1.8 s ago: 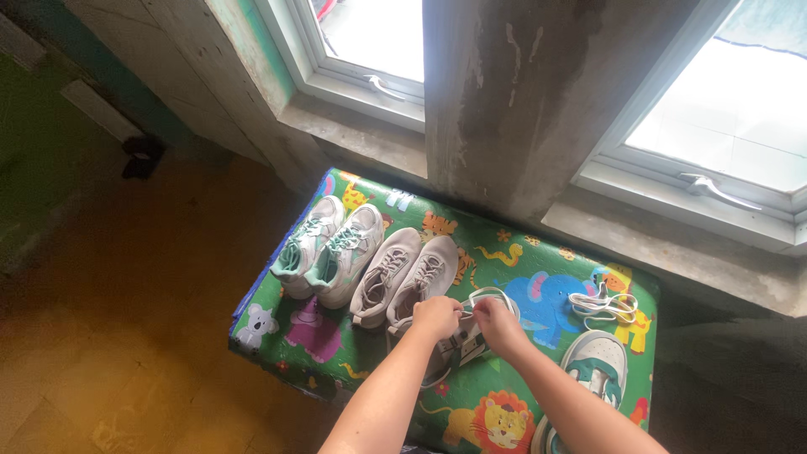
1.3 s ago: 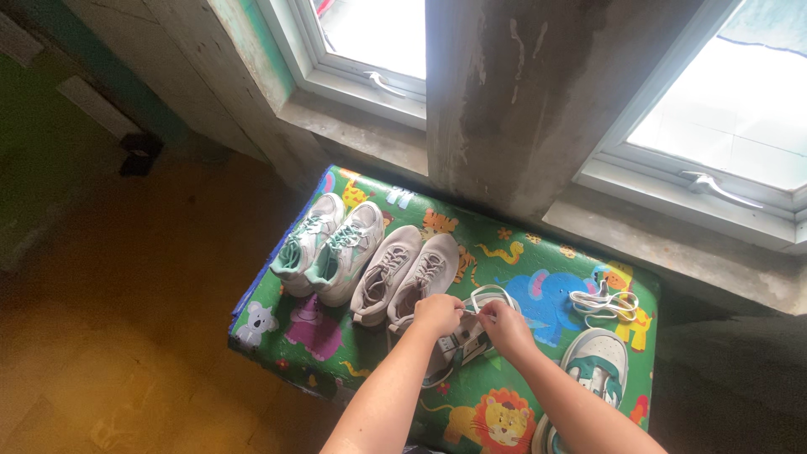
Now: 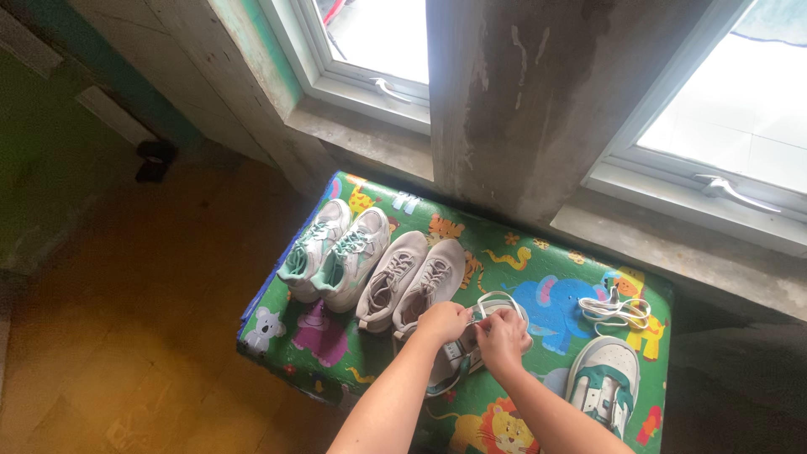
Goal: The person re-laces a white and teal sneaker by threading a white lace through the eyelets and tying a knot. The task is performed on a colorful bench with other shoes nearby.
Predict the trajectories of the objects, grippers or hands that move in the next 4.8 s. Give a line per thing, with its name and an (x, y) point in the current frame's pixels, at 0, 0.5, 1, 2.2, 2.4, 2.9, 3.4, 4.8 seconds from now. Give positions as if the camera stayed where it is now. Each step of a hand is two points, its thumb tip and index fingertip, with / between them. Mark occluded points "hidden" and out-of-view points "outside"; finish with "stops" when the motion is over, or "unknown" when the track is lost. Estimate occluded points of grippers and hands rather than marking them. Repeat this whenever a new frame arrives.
white shoelace: (480, 313) (477, 309) (445, 303) (455, 307) (435, 303) (458, 301) (443, 303) (459, 312)
left hand: (470, 312)/(466, 322) (456, 295)/(448, 292) (371, 272)/(374, 274) (406, 292)/(403, 297) (360, 285)/(357, 286) (453, 311)/(457, 305) (403, 286)/(403, 286) (455, 308)/(450, 310)
right hand: (475, 330)/(483, 326) (512, 306)/(509, 296) (520, 314)/(520, 303) (498, 329)/(489, 308) (499, 325)/(490, 308) (499, 328)/(484, 307) stops

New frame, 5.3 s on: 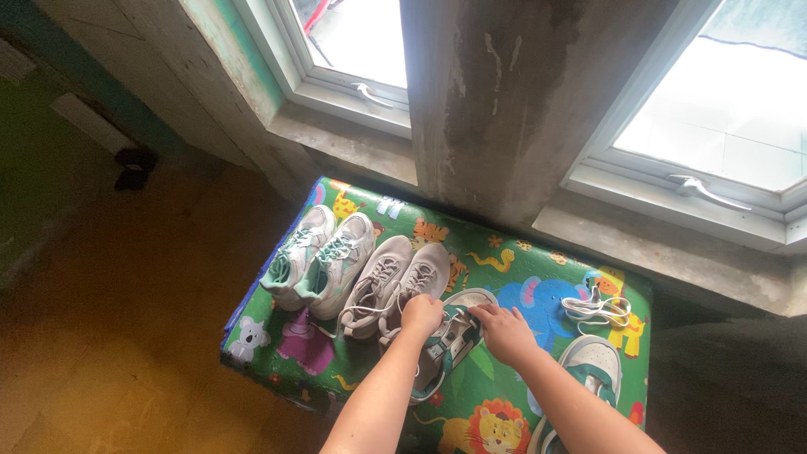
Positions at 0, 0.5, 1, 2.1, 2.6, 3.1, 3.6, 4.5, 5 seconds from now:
white and teal sneaker: (450, 342) (449, 344) (446, 351) (447, 352) (454, 362) stops
white shoelace: (448, 314) (449, 315) (442, 312) (425, 283) (430, 285) (467, 296) (482, 292) (481, 297) (446, 281)
left hand: (437, 302)/(436, 309) (446, 313)/(445, 312) (431, 302)/(436, 300) (446, 316)/(450, 311) (457, 295)/(455, 293) (429, 278)/(428, 278) (474, 293)/(476, 290) (471, 299)/(474, 295) (404, 249)/(405, 251)
right hand: (484, 326)/(471, 309) (484, 327)/(471, 310) (485, 327)/(471, 310) (458, 281)/(452, 289) (478, 272)/(469, 276) (511, 331)/(514, 328) (489, 288)/(481, 286) (487, 302)/(479, 308) (493, 323)/(487, 328)

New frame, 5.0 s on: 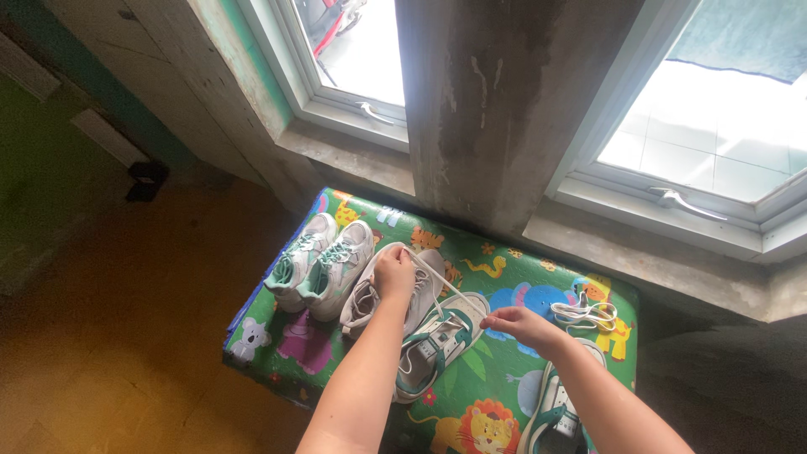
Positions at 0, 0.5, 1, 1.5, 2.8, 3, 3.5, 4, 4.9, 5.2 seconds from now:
white shoelace: (444, 281) (465, 280) (463, 277) (463, 281) (467, 285) stops
left hand: (405, 250)/(406, 252) (482, 318)/(473, 305) (479, 317)/(467, 305) (469, 316)/(469, 305) (462, 322)/(459, 322) (464, 324)/(458, 324) (451, 322)/(456, 318) (451, 329)/(457, 320) (455, 334)/(459, 330) (452, 331)/(452, 330)
right hand: (488, 322)/(483, 328) (484, 305)/(478, 310) (475, 303)/(473, 305) (477, 299)/(472, 304) (469, 328)/(471, 327) (468, 323)/(466, 319) (477, 334)/(481, 330) (469, 336)/(476, 335) (465, 339)/(474, 338) (470, 342)/(476, 332)

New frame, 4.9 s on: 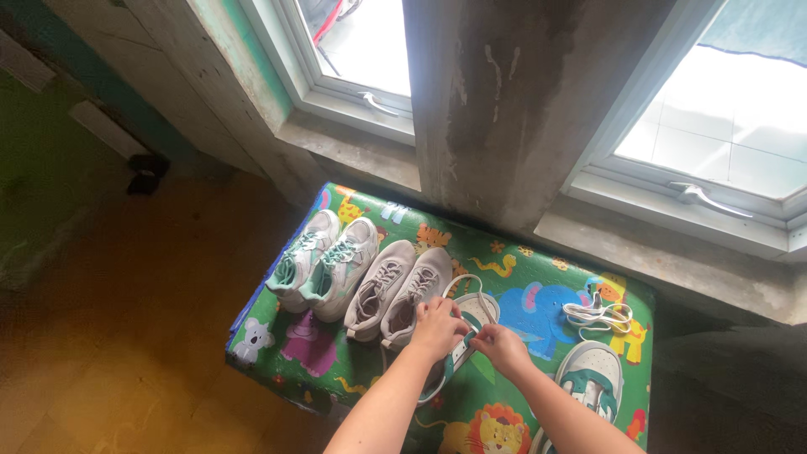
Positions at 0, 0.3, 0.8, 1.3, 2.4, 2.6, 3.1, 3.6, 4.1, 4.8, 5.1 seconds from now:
white and teal sneaker: (456, 348) (455, 347) (444, 351) (440, 353) (440, 352) (440, 353) (444, 353) (442, 352) (443, 349) stops
white shoelace: (478, 290) (477, 290) (444, 312) (433, 325) (430, 329) (408, 327) (374, 322) (436, 334) (441, 327) (453, 325) (387, 324)
left hand: (461, 340)/(465, 336) (458, 338)/(458, 336) (419, 324)/(417, 322) (352, 308)/(354, 306) (392, 325)/(385, 311) (344, 318)/(334, 311) (437, 333)/(436, 331) (435, 341)/(429, 341) (434, 322)/(431, 322) (452, 318)/(451, 316) (444, 337)/(444, 335)
right hand: (472, 345)/(481, 343) (476, 349)/(482, 337) (485, 334)/(471, 325) (497, 328)/(483, 316) (492, 339)/(479, 319) (494, 339)/(479, 320) (472, 325)/(471, 322) (481, 326)/(473, 321) stops

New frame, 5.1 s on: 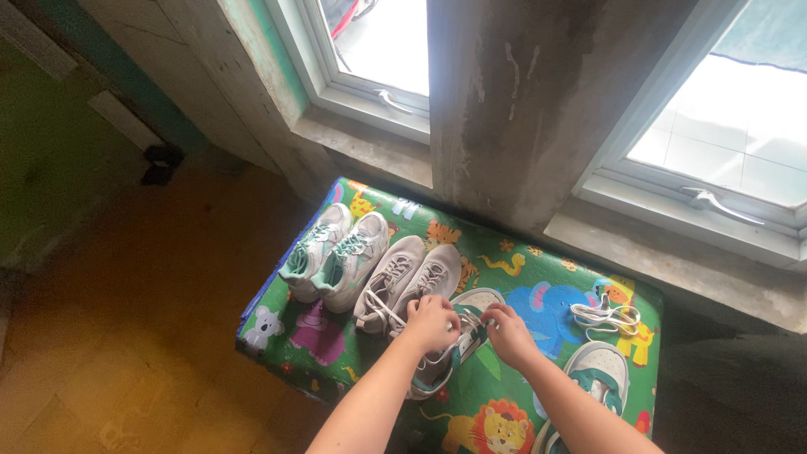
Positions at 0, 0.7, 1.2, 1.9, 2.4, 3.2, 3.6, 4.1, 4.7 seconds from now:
white and teal sneaker: (458, 343) (461, 342) (461, 345) (447, 356) (447, 356) (447, 356) (453, 342) stops
white shoelace: (397, 318) (397, 319) (401, 322) (449, 291) (449, 285) (464, 308) (457, 320) (452, 316) (450, 317)
left hand: (453, 333)/(454, 331) (453, 341)/(453, 337) (449, 344)/(452, 339) (437, 294)/(434, 298) (376, 277)/(374, 280) (457, 313)/(457, 309) (446, 334)/(446, 324) (442, 319)/(443, 316) (444, 315)/(446, 312)
right hand: (490, 328)/(483, 320) (491, 333)/(483, 320) (489, 333)/(481, 322) (459, 298)/(453, 307) (515, 292)/(520, 275) (461, 308)/(457, 306) (459, 323)/(460, 318) (456, 329)/(461, 328) (453, 327)/(459, 325)

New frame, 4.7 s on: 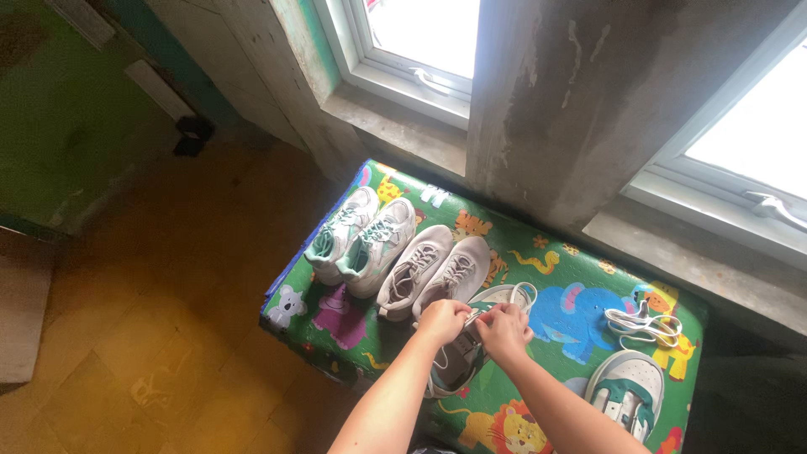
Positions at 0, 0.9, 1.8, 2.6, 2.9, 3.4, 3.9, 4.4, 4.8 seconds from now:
white shoelace: (474, 314) (451, 310) (424, 295) (412, 276) (412, 279) (456, 302) (498, 321) (491, 283) (485, 271)
left hand: (468, 312)/(470, 309) (382, 283)/(375, 268) (354, 272)/(359, 276) (467, 311)/(475, 310) (462, 311)/(464, 311) (422, 273)/(423, 270) (513, 297)/(516, 288) (438, 281)/(447, 276) (450, 263)/(446, 263)
right hand: (476, 325)/(482, 323) (529, 317)/(527, 307) (520, 331)/(514, 295) (520, 331)/(514, 298) (519, 332)/(513, 299) (515, 332)/(512, 301) (519, 270)/(492, 274) (574, 268)/(563, 269) (555, 273)/(556, 263)

